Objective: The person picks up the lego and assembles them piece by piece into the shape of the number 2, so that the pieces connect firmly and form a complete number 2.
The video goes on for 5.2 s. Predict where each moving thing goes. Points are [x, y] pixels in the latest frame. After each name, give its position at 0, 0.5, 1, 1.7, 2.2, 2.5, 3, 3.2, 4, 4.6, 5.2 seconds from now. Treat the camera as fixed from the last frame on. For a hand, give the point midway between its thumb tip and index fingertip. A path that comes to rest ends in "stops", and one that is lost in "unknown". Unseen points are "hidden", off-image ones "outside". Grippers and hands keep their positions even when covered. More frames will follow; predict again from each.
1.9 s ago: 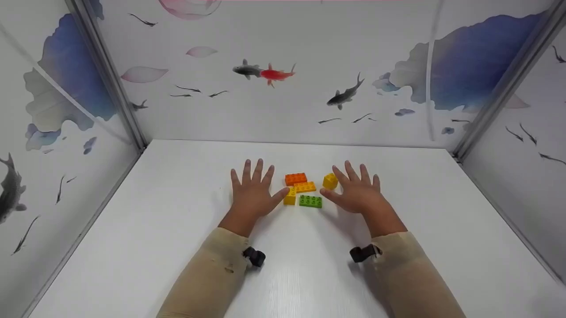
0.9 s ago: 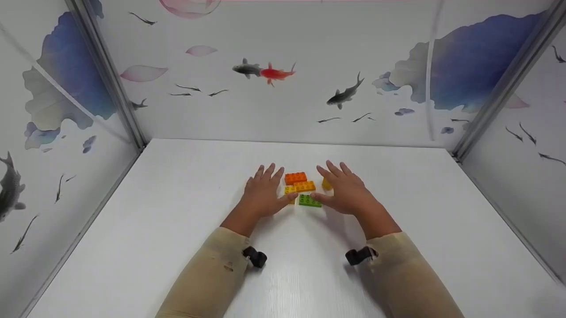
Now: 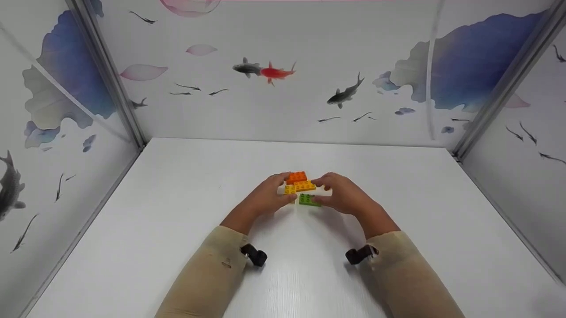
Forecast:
green flat lego plate: [309, 201] [309, 200] [309, 200] [301, 204] [296, 208] stops
left hand: [299, 185] [297, 189] [296, 193] [292, 189] [295, 195] stops
right hand: [316, 193] [316, 200] [317, 201] [310, 204] [305, 207] [303, 207] [304, 208] [303, 208] [303, 208] [301, 202] [299, 200]

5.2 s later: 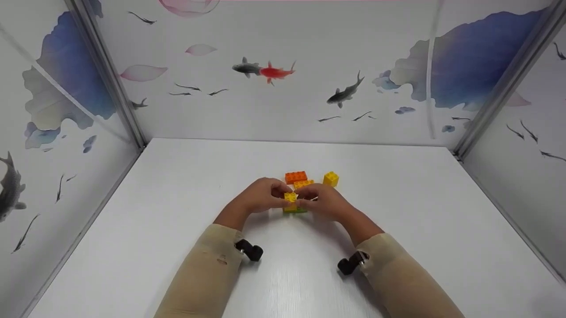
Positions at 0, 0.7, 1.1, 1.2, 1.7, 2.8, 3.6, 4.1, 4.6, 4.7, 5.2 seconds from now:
orange lego brick: [296, 177] [296, 177] [296, 177] [296, 177] [296, 177] [295, 174] [302, 174] [303, 180] [297, 187] stops
right hand: [299, 200] [299, 200] [299, 199] [301, 194] [303, 174] [301, 174] [308, 175] [308, 180] [302, 188] stops

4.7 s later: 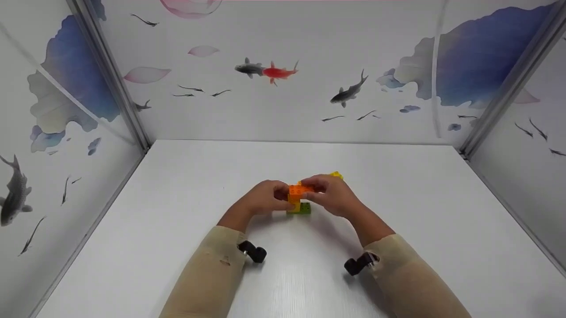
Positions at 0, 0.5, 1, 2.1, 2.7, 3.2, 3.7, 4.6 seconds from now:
right hand: [305, 190] [305, 192] [305, 192] [307, 195] [308, 195] [308, 195] [309, 194] [340, 176]

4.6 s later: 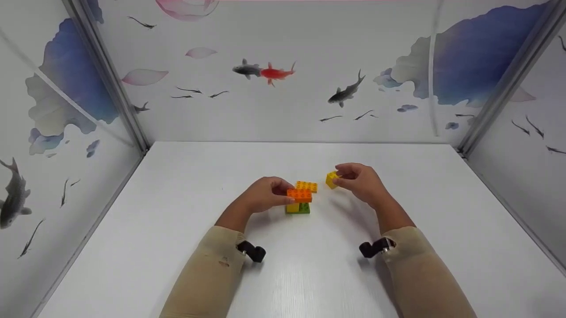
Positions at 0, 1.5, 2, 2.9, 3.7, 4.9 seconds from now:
yellow square lego brick: [333, 180] [334, 179] [335, 177] [322, 175] [311, 182] [306, 187]
right hand: [338, 176] [339, 178] [340, 176] [327, 175] [315, 182] [310, 184]

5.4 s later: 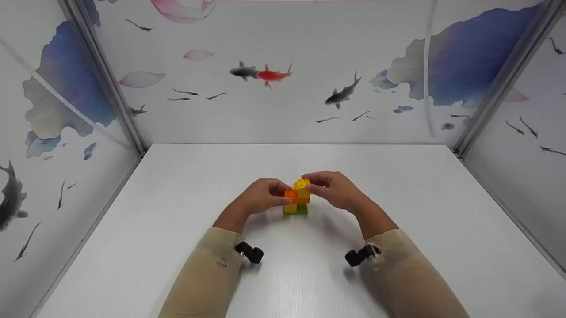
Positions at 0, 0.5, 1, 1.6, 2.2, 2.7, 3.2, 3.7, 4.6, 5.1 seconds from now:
yellow-orange flat lego plate: [295, 186] [295, 186] [295, 186] [295, 186] [295, 186] [300, 184] [303, 182] [306, 180] [307, 171] [300, 176]
right hand: [307, 184] [308, 186] [308, 186] [309, 184] [317, 179] [313, 182] [313, 187] [316, 182] [318, 172] [312, 176]

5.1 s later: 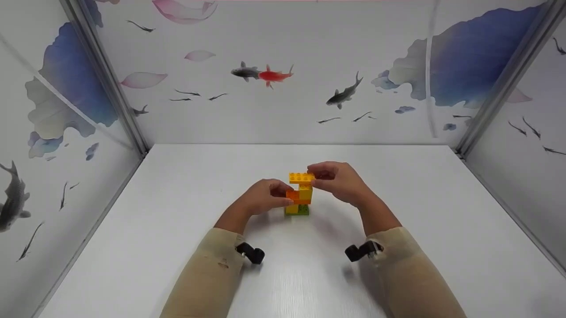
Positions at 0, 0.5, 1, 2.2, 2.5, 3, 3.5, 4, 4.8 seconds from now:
right hand: [313, 177] [309, 181] [308, 183] [308, 185] [308, 184] [312, 184] [316, 189] [312, 194] [314, 187]

